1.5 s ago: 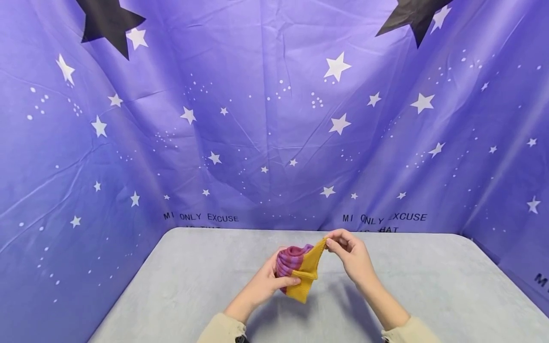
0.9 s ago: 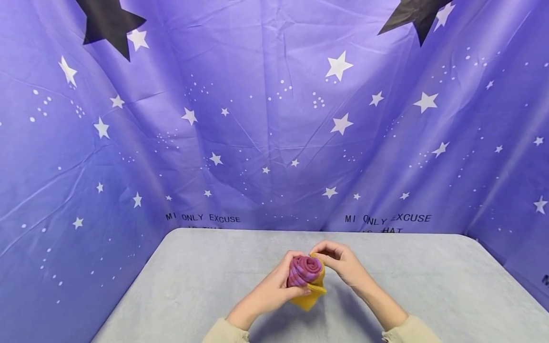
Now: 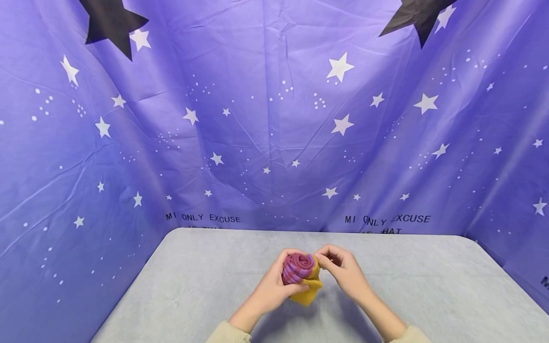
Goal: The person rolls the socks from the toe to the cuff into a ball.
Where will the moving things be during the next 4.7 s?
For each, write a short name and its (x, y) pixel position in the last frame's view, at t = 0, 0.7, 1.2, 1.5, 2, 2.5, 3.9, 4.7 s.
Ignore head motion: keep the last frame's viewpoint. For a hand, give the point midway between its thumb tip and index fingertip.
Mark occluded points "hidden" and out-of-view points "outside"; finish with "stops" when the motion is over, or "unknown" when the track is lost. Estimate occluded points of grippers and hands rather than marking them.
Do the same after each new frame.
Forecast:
purple striped sock bundle with yellow cuffs: (301, 276) (302, 273) (296, 273) (292, 269) (291, 267) (289, 268) (289, 257) (287, 256)
left hand: (312, 273) (311, 270) (306, 269) (301, 266) (299, 260) (295, 260) (290, 257) (288, 253)
right hand: (319, 259) (325, 262) (315, 270) (303, 277) (304, 272) (314, 272) (307, 267) (306, 269)

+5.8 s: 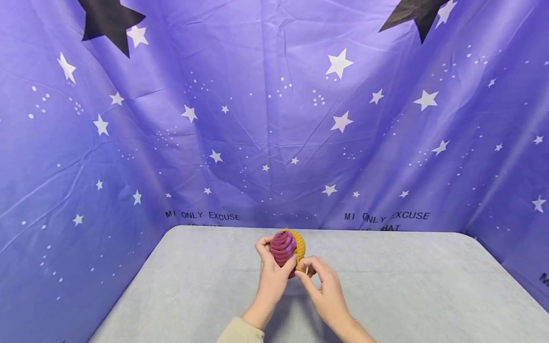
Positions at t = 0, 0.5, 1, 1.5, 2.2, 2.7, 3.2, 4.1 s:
left hand: (289, 249) (293, 253) (285, 246) (296, 251) (293, 248) (291, 246) (293, 252) (286, 260)
right hand: (301, 272) (313, 261) (309, 262) (317, 258) (315, 257) (311, 263) (313, 262) (308, 268)

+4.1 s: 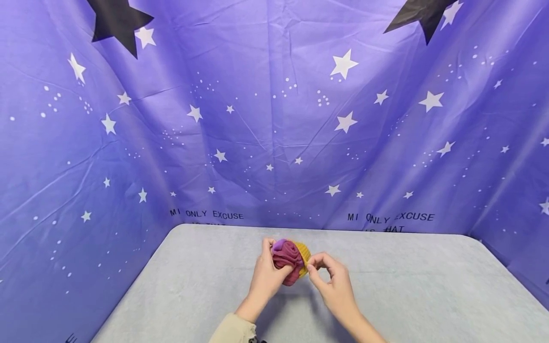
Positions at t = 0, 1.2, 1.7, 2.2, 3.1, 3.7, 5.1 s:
purple striped sock bundle with yellow cuffs: (291, 260) (299, 262) (297, 260) (298, 258) (293, 252) (282, 250) (301, 259)
left hand: (289, 259) (302, 258) (296, 255) (297, 254) (294, 255) (284, 252) (293, 261)
right hand: (311, 268) (319, 256) (315, 268) (311, 264) (311, 266) (309, 277) (317, 258)

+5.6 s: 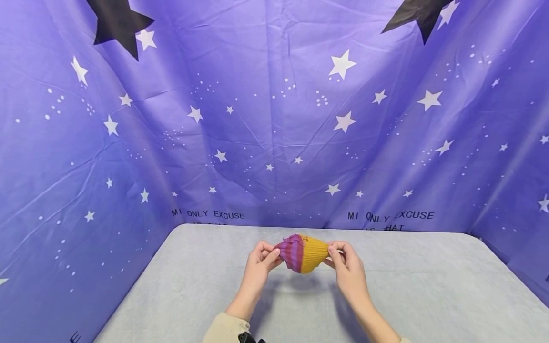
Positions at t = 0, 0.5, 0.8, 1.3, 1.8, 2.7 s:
purple striped sock bundle with yellow cuffs: (302, 253) (301, 260) (300, 261) (301, 264) (307, 264) (314, 274)
left hand: (282, 253) (297, 261) (297, 258) (301, 258) (306, 259) (303, 270)
right hand: (333, 251) (327, 253) (326, 254) (326, 252) (321, 254) (329, 267)

